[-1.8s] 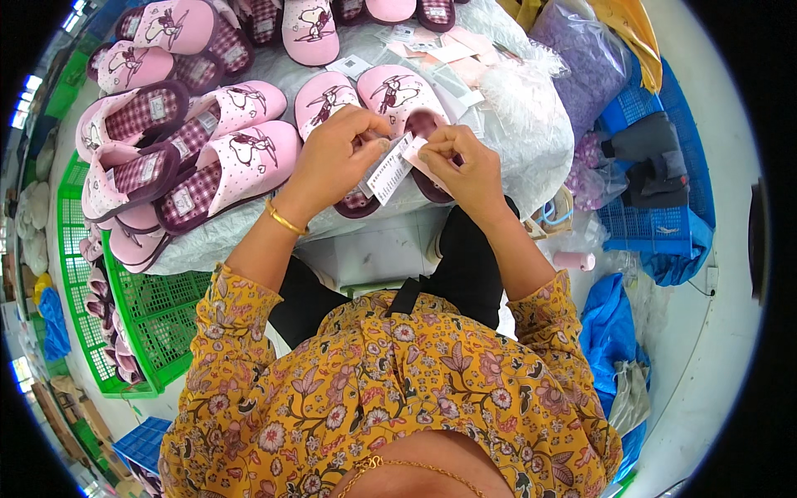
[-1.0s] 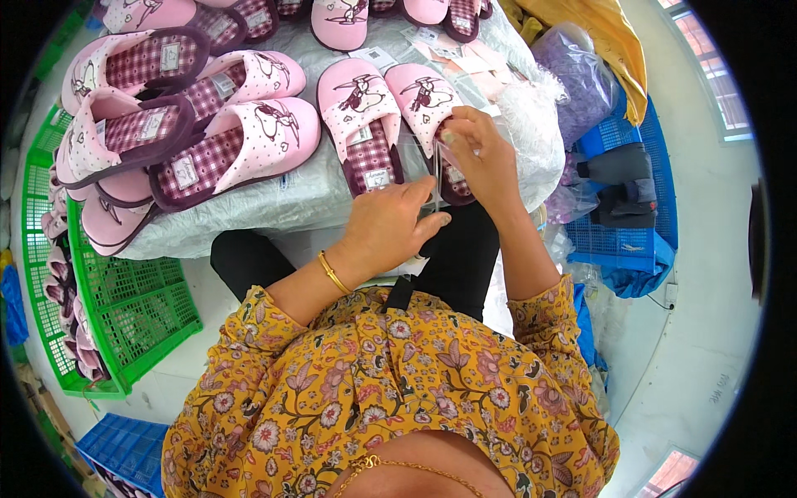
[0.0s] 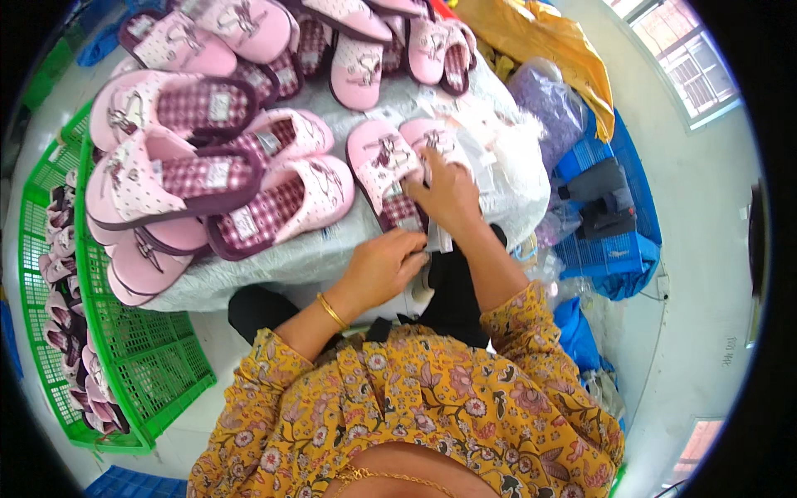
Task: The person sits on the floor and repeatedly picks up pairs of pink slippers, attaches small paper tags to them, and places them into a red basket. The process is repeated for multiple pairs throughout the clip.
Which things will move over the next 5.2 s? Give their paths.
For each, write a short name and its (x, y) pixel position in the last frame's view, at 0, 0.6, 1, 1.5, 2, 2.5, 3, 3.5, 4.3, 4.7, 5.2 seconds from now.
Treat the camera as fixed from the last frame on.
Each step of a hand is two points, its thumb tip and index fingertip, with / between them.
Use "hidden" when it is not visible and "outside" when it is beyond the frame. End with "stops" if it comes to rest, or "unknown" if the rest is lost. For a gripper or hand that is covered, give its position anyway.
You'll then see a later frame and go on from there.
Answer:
pair of pink slippers: (411, 174) (443, 196) (451, 158) (443, 163) (427, 25) outside hidden hidden hidden hidden hidden
pair of pink slippers: (174, 147) (174, 147) (174, 147) (174, 147) (174, 147) (174, 147) (174, 147) (181, 138) (407, 182) stops
bundle of paper tags: (438, 234) (475, 219) (501, 208) (481, 211) hidden hidden hidden hidden hidden hidden hidden
pink paper tag: hidden hidden hidden hidden hidden hidden hidden hidden (439, 112) (426, 110) (418, 99)
left hand: (422, 261)/(423, 245) (384, 223)/(385, 216) (378, 220)/(378, 213) (376, 217)/(375, 213) (379, 222)/(379, 216) (391, 222)/(389, 215) (393, 219)/(391, 213) (390, 214)/(388, 206) (357, 208)/(354, 212) stops
right hand: (411, 187)/(429, 156) (470, 176)/(468, 167) (480, 142)/(466, 142) (463, 150)/(456, 160) (466, 18)/(459, 34) outside/(335, 3) (248, 134)/(232, 112) (172, 114)/(160, 82) (435, 173)/(437, 155) (440, 119)/(435, 107) (419, 113)/(417, 94)

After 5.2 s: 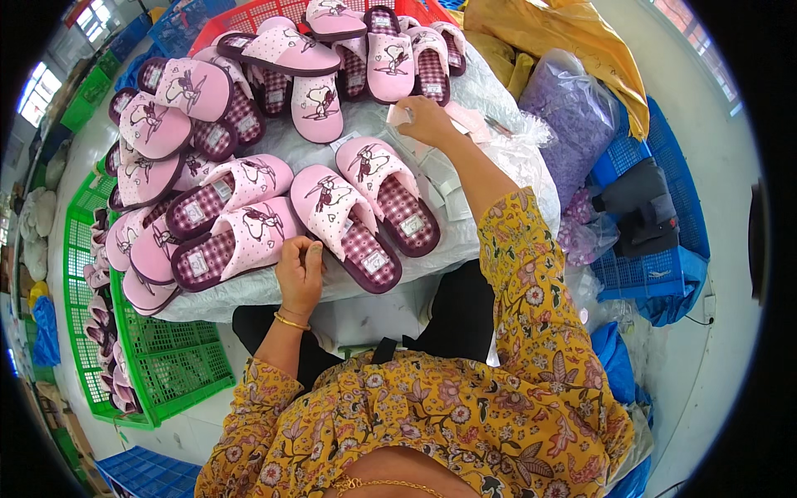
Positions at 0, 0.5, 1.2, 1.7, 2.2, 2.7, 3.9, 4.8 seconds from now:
pink paper tag: (398, 115) (384, 145) (406, 168) (409, 128) (412, 117) (503, 169) (494, 219) (489, 240)
thin plastic tag string: hidden hidden hidden hidden hidden (470, 209) (493, 287) (482, 302)
left hand: (318, 244)/(313, 247) (329, 229)/(321, 215) (401, 133)/(385, 149) (398, 105)/(387, 108) (399, 105)/(390, 105) (493, 138)/(488, 145) (469, 205)/(478, 194) (461, 230)/(467, 228)
right hand: (400, 130)/(398, 109) (386, 166)/(387, 124) (499, 240)/(508, 228) (486, 216)/(493, 207) (473, 199)/(472, 196) (462, 214)/(464, 212) (507, 242)/(516, 223) (500, 252)/(499, 248)

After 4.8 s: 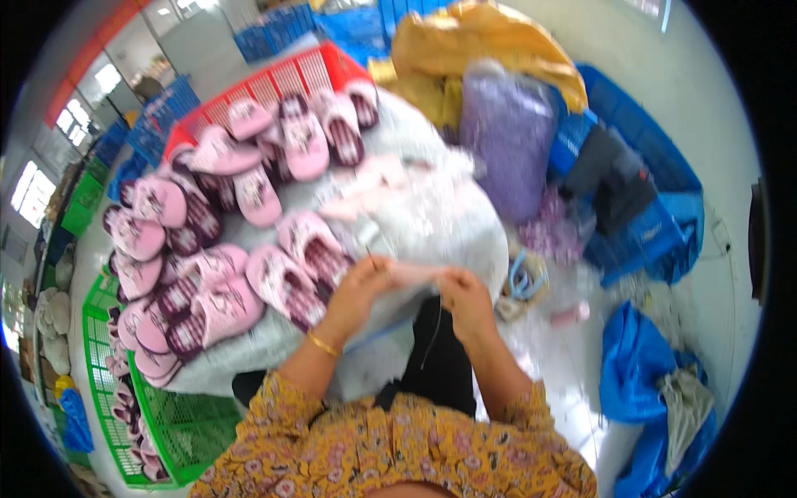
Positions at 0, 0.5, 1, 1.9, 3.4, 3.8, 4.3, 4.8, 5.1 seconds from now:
pink paper tag: (415, 271) (408, 311) (405, 312) (402, 320) (405, 328) (403, 328) (414, 320) (394, 329) (395, 333)
long white printed label: hidden hidden hidden (355, 226) (362, 221) (352, 188) (379, 245) (374, 298) (380, 302)
thin plastic tag string: (433, 330) (437, 339) (414, 335) (413, 306) (423, 315) (419, 312) hidden hidden hidden
left hand: (383, 270)/(391, 266) (411, 310)/(410, 307) (404, 312)/(398, 309) (315, 206)/(312, 203) (334, 234)/(338, 230) (329, 192)/(329, 188) (355, 245)/(353, 233) (361, 295)/(357, 279) (370, 315)/(372, 305)
right hand: (437, 279)/(437, 275) (416, 316)/(418, 311) (410, 317)/(411, 307) (419, 301)/(421, 300) (432, 300)/(432, 297) (430, 298)/(430, 295) (418, 253)/(417, 248) (394, 275)/(397, 268) (387, 288)/(391, 282)

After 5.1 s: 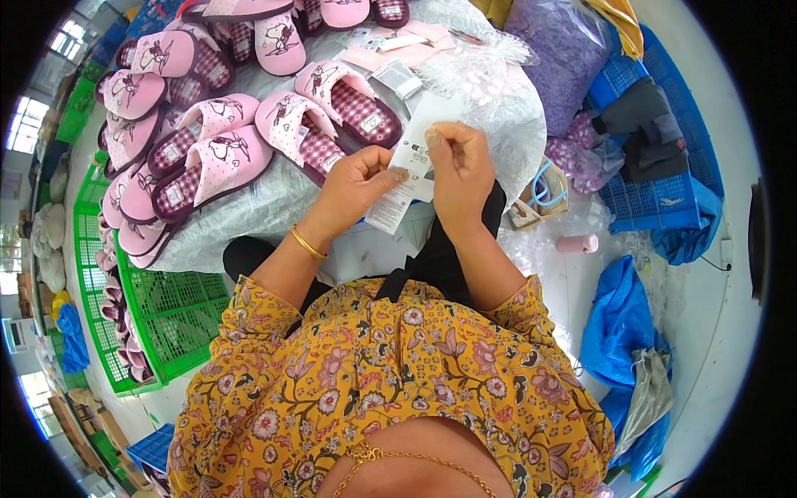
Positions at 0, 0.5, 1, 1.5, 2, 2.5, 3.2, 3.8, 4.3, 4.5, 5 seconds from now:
pink paper tag: (427, 197) (426, 207) (424, 217) (411, 208) hidden hidden hidden hidden hidden hidden hidden
long white printed label: (411, 162) (385, 200) (384, 202) (389, 198) (397, 195) (397, 213) (410, 186) (423, 201) stops
small white label: hidden (393, 76) (393, 76) (393, 76) (393, 76) (393, 76) (393, 76) (393, 76) (397, 78) (396, 78) (389, 56)
left hand: (399, 173)/(402, 163) (373, 167)/(385, 166) (387, 174)/(392, 173) (386, 175)/(387, 175) (393, 177)/(390, 176) (399, 192)/(402, 196) (407, 116)/(401, 111) (361, 55)/(369, 45) (374, 85)/(388, 69) (375, 85)/(392, 71) (364, 68)/(375, 45)
right hand: (428, 141)/(434, 136) (396, 233)/(401, 231) (414, 179)/(419, 172) (416, 178)/(417, 167) (408, 189)/(413, 167) (409, 208)/(412, 198) (424, 186)/(423, 178) (444, 189)/(444, 185) (443, 189)/(442, 185) (443, 188)/(443, 184) (444, 181)/(444, 177)

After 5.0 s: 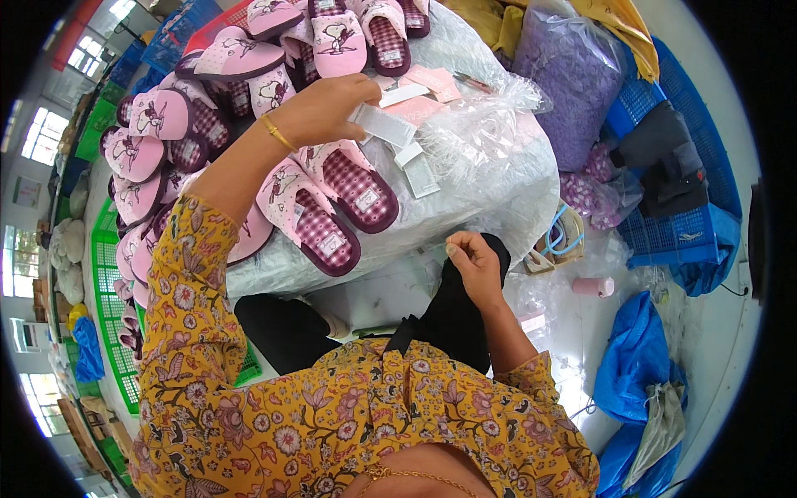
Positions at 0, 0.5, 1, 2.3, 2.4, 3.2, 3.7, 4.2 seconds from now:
long white printed label: (427, 261) (417, 269) (404, 278) (409, 281) (410, 270) (424, 258) (413, 260) (417, 271)
small white label: (384, 124) (395, 206) (391, 222) (397, 248) (402, 257) hidden hidden hidden
small QR code tag: hidden hidden hidden hidden hidden (376, 97) (364, 95) (362, 107)
left hand: (361, 133)/(371, 105) (385, 205)/(386, 179) (384, 225)/(382, 215) (397, 238)/(393, 236) (406, 236)/(401, 233) (375, 108)/(369, 94) (368, 84)/(355, 84) (352, 101)/(348, 103)
right hand: (449, 248)/(450, 243) (407, 214)/(408, 209) (394, 231)/(407, 203) (411, 252)/(418, 234) (410, 245)/(415, 230) (431, 241)/(431, 235) (426, 248)/(425, 243) (418, 228)/(420, 217)

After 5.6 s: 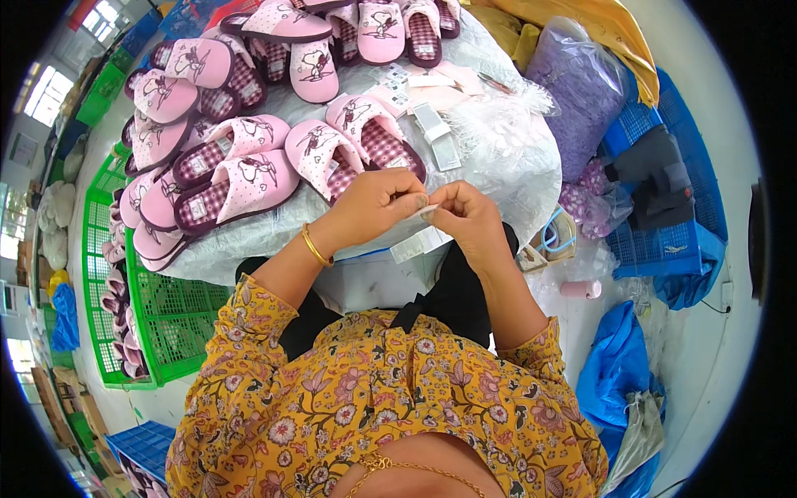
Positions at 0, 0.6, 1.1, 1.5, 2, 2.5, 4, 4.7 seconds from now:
long white printed label: (423, 242) (405, 243) (408, 238) (406, 238) (407, 237) (417, 221) (399, 244) hidden
small QR code tag: (423, 210) (430, 244) (429, 237) (427, 236) (428, 235) (424, 222) hidden hidden
left hand: (418, 198)/(415, 201) (373, 178)/(376, 168) (363, 139)/(363, 139) (357, 142)/(366, 141) (359, 142)/(362, 144) (352, 128)/(352, 124) (345, 166)/(353, 156) (345, 151)/(347, 145)
right hand: (429, 213)/(430, 203) (407, 198)/(408, 196) (374, 162)/(386, 148) (374, 163)/(384, 147) (370, 156)/(379, 144) (367, 138)/(365, 137) (365, 172)/(368, 155) (390, 233)/(403, 211)

